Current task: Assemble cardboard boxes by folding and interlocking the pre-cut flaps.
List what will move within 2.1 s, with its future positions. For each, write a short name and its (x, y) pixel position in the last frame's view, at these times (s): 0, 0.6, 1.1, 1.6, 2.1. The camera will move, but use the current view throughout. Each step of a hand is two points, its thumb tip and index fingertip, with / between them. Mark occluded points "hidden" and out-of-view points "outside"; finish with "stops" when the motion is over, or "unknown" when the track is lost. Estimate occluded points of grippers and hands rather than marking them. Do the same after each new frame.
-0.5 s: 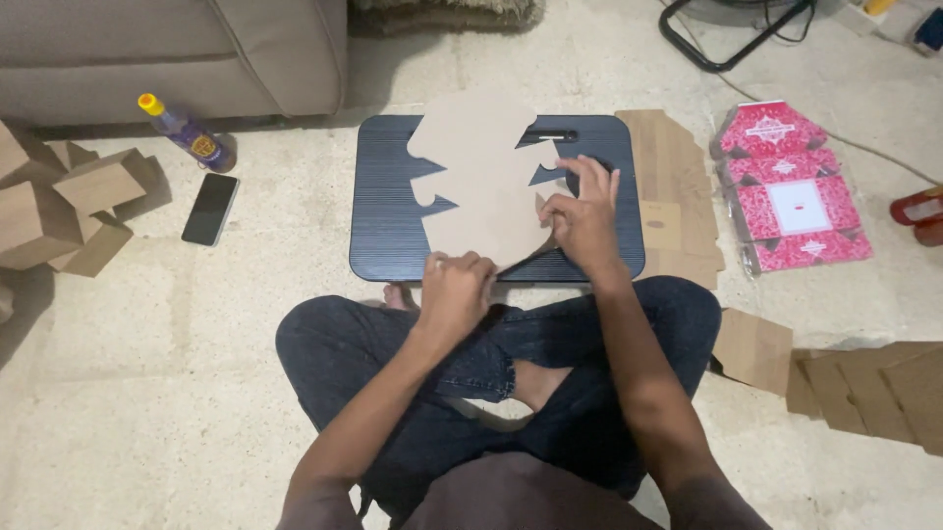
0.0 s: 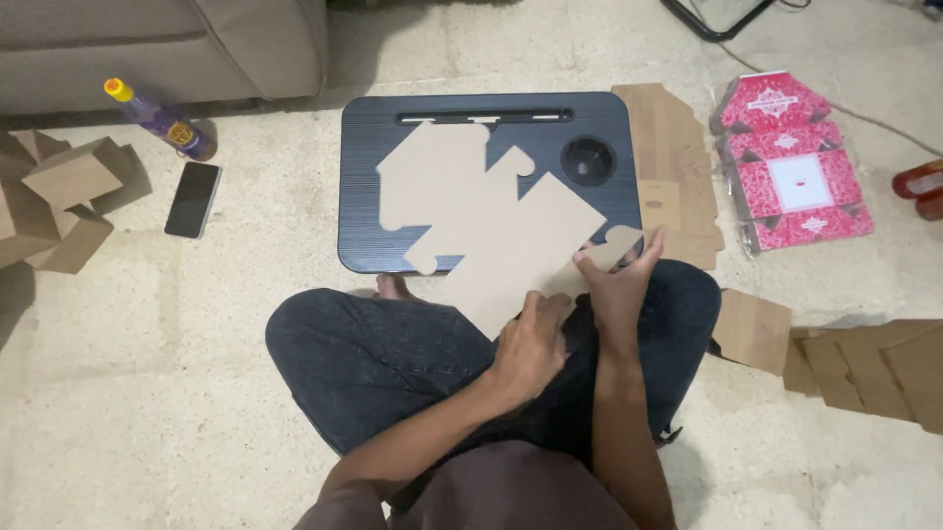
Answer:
flat brown die-cut cardboard box blank: (494, 233) (477, 262) (465, 244) (458, 244) (441, 256)
left hand: (555, 324)/(567, 301) (505, 208)/(515, 169) (544, 196)/(548, 196) (517, 225)/(539, 200) (465, 222)/(461, 146)
right hand: (571, 253)/(663, 225) (563, 192)/(566, 179) (571, 196)/(563, 201) (568, 233)/(558, 184) (536, 199)/(551, 195)

